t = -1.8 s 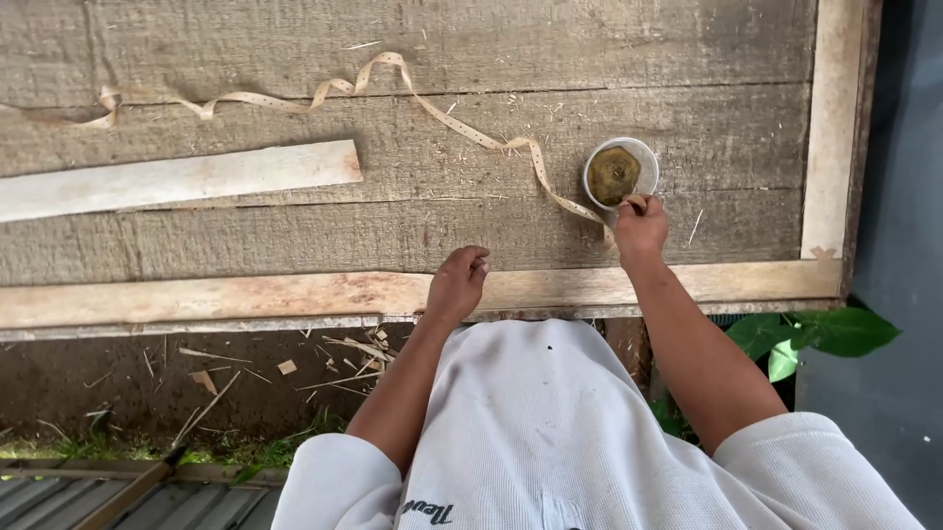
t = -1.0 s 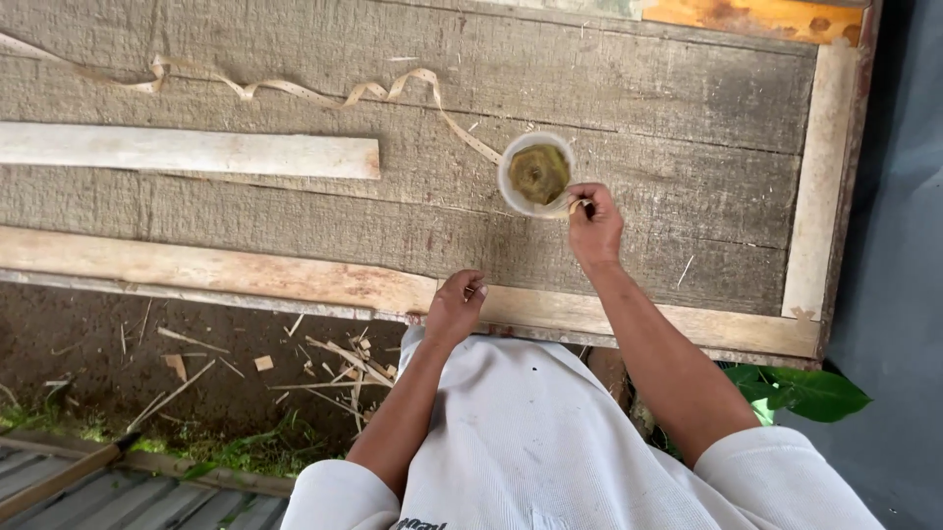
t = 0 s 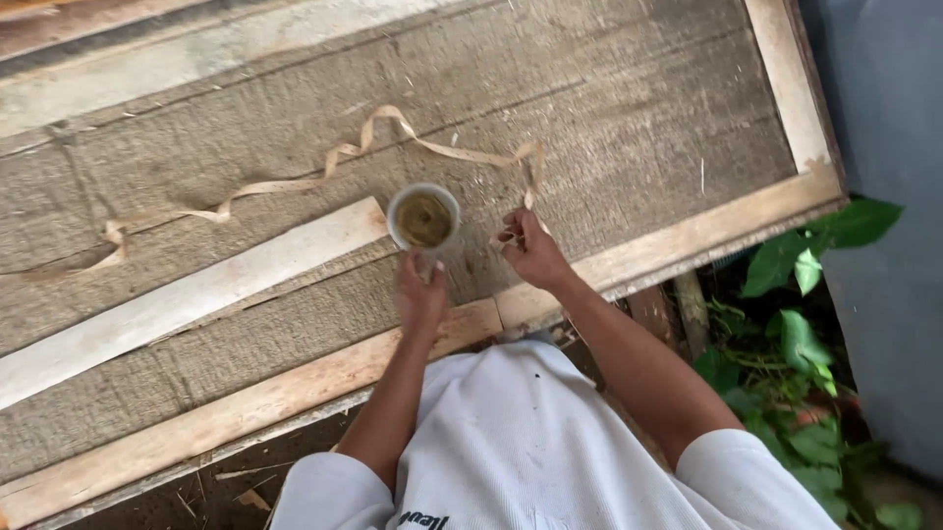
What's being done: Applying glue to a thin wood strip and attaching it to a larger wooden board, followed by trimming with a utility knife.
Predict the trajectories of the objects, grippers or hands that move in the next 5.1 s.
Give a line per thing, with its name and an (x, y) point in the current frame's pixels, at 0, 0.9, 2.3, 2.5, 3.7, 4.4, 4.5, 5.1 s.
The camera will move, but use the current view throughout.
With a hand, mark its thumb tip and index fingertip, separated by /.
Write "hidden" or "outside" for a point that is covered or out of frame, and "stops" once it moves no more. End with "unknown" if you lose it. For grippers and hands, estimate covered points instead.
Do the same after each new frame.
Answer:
left hand: (438, 266)/(418, 251) (509, 306)/(502, 302) (408, 227)/(369, 217) (406, 211)/(364, 202) (423, 222)/(368, 204) (472, 293)/(466, 285) (475, 299)/(470, 292) (480, 296)/(478, 288)
right hand: (504, 246)/(507, 221) (504, 298)/(503, 291) (460, 229)/(466, 232) (441, 224)/(455, 226) (445, 220)/(453, 222) (517, 296)/(526, 296) (515, 301)/(523, 300) (511, 307)/(522, 304)

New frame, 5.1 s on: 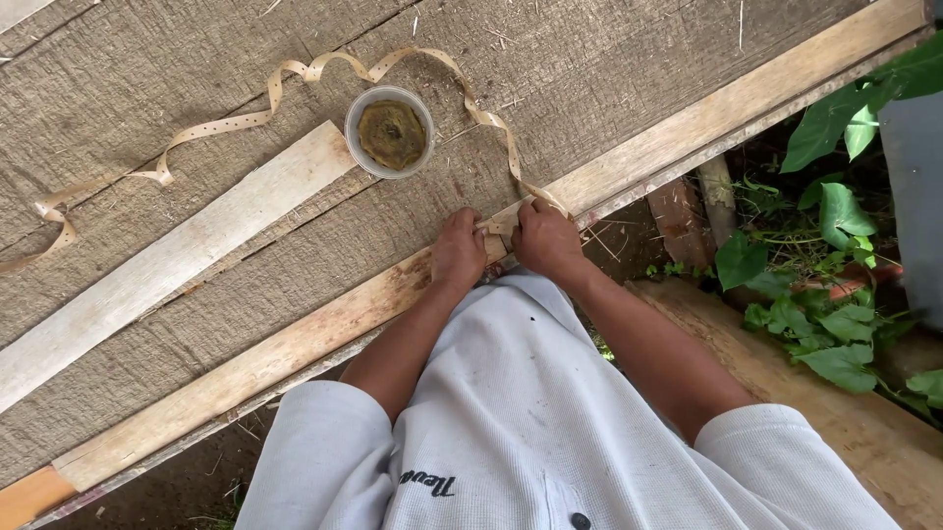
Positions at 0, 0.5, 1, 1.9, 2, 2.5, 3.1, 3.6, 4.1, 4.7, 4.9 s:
left hand: (478, 225)/(475, 216) (481, 225)/(477, 214) (484, 225)/(478, 214) (494, 234)/(479, 211) stops

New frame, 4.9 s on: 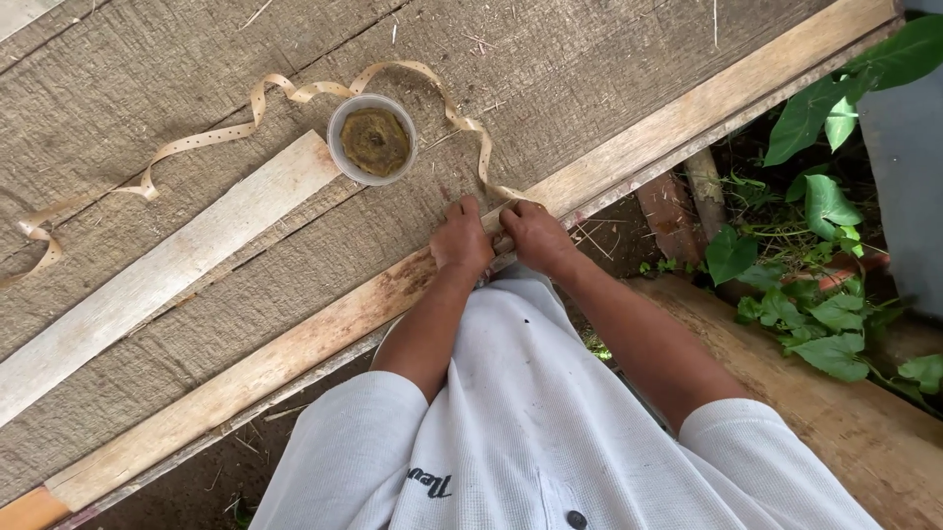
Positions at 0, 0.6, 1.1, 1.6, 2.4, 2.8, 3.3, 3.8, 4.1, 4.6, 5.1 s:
long thin perforated tan strip: (256, 119) (262, 120) (260, 123) (259, 122) (234, 124) (246, 121) stops
left hand: (486, 232)/(466, 203) (482, 231)/(466, 213) (484, 234)/(468, 212) (480, 238)/(466, 212) (353, 173)/(300, 170) (369, 163)/(308, 161) (373, 162)/(315, 158) (381, 158)/(308, 160) (383, 159)/(306, 158) (364, 164)/(303, 167) (414, 213)/(408, 204)
right hand: (510, 229)/(507, 225) (512, 223)/(522, 199) (499, 239)/(516, 206) (500, 237)/(515, 207) (379, 171)/(389, 139) (378, 170)/(385, 144) (387, 162)/(395, 144) (391, 161)/(398, 148) (396, 163)/(405, 151) (484, 148)/(475, 135) (480, 204)/(481, 197)

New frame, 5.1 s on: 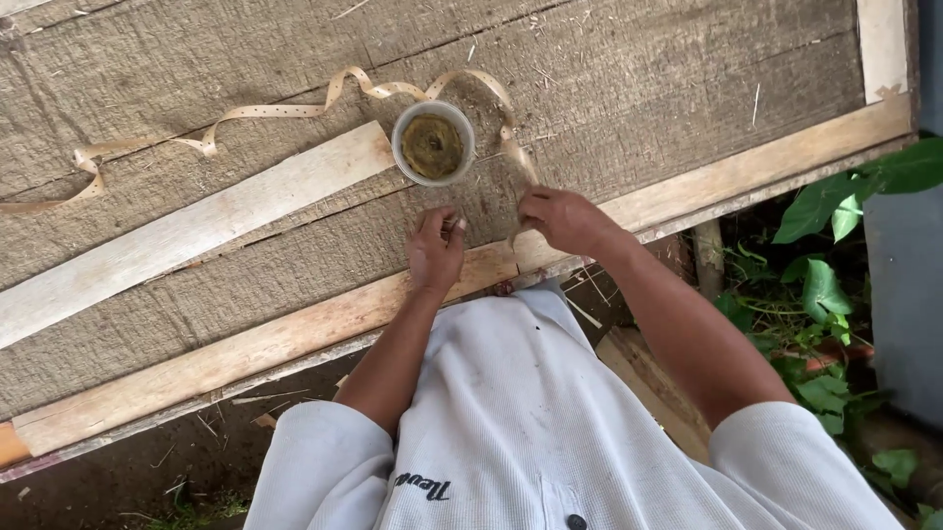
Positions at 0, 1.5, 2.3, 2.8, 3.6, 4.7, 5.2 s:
left hand: (457, 219)/(453, 209) (510, 257)/(496, 220) (509, 255)/(490, 214) (507, 255)/(489, 212) (508, 247)/(491, 215) (511, 260)/(494, 215) (504, 260)/(492, 213)
right hand: (522, 223)/(523, 217) (520, 255)/(529, 243) (521, 244)/(525, 234) (516, 252)/(521, 233) (518, 239)/(523, 232) (518, 255)/(537, 233) (521, 251)/(536, 232)

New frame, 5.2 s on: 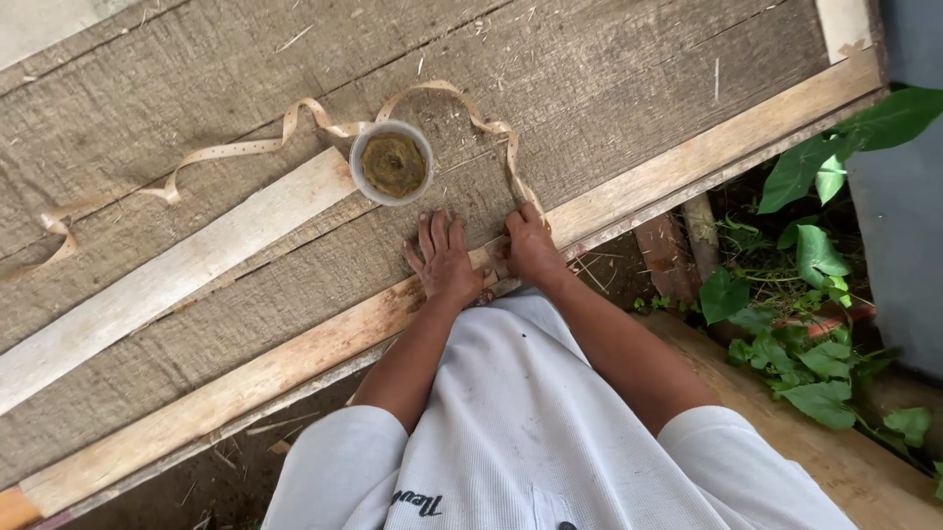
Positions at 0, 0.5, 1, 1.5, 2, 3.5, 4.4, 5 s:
clear plastic cup of glue: (390, 162) (390, 162) (390, 162) (400, 167) (402, 161) (212, 331) (38, 413) outside
long thin perforated tan strip: (287, 135) (281, 134) (271, 143) (179, 185) (181, 177) (131, 243) (24, 333) outside
left hand: (480, 268)/(461, 223) (460, 274)/(455, 224) (459, 257)/(448, 235) (403, 282)/(388, 266) (404, 297)/(393, 285) (207, 498)/(204, 472) outside/(10, 505) outside
right hand: (497, 255)/(509, 235) (496, 248)/(505, 236) (469, 239)/(468, 233) (427, 170)/(431, 174) (420, 170)/(418, 173) (220, 355)/(226, 351) (23, 442)/(42, 433) outside

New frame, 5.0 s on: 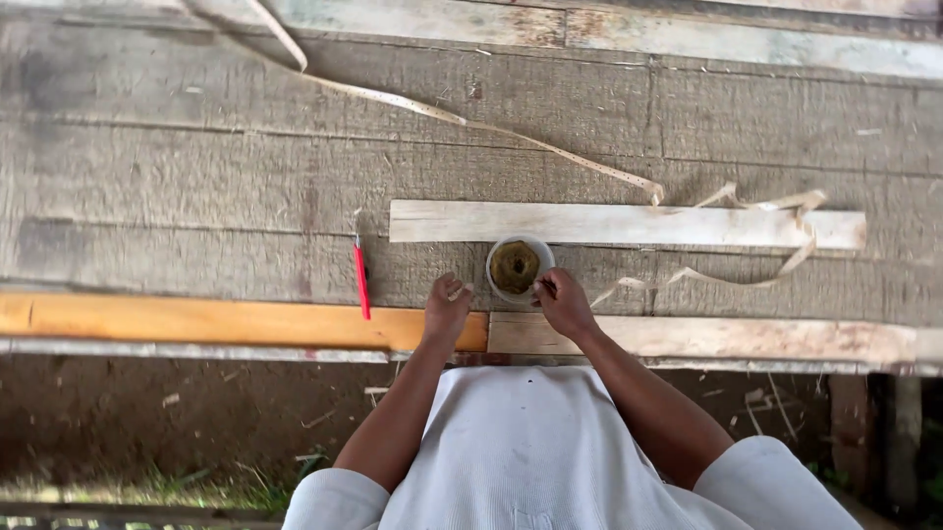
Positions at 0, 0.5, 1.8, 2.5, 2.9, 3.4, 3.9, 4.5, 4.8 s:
clear plastic cup of glue: (519, 268) (494, 248) (521, 199) stops
long thin perforated tan strip: (707, 200) (695, 192) (713, 160) (707, 170) (718, 163) (714, 153) stops
left hand: (468, 284)/(450, 275) (439, 234)/(429, 231) (511, 246)/(503, 231) (507, 267)/(504, 267) (500, 248)/(494, 246) (503, 205)/(464, 177) (507, 202)/(466, 171) stops
right hand: (539, 282)/(538, 283) (521, 252)/(520, 254) (556, 230)/(552, 223) (543, 289)/(544, 282) (549, 266)/(551, 270) (536, 208)/(539, 218) (516, 212)/(525, 227) (518, 210)/(527, 223) (522, 206)/(531, 221)

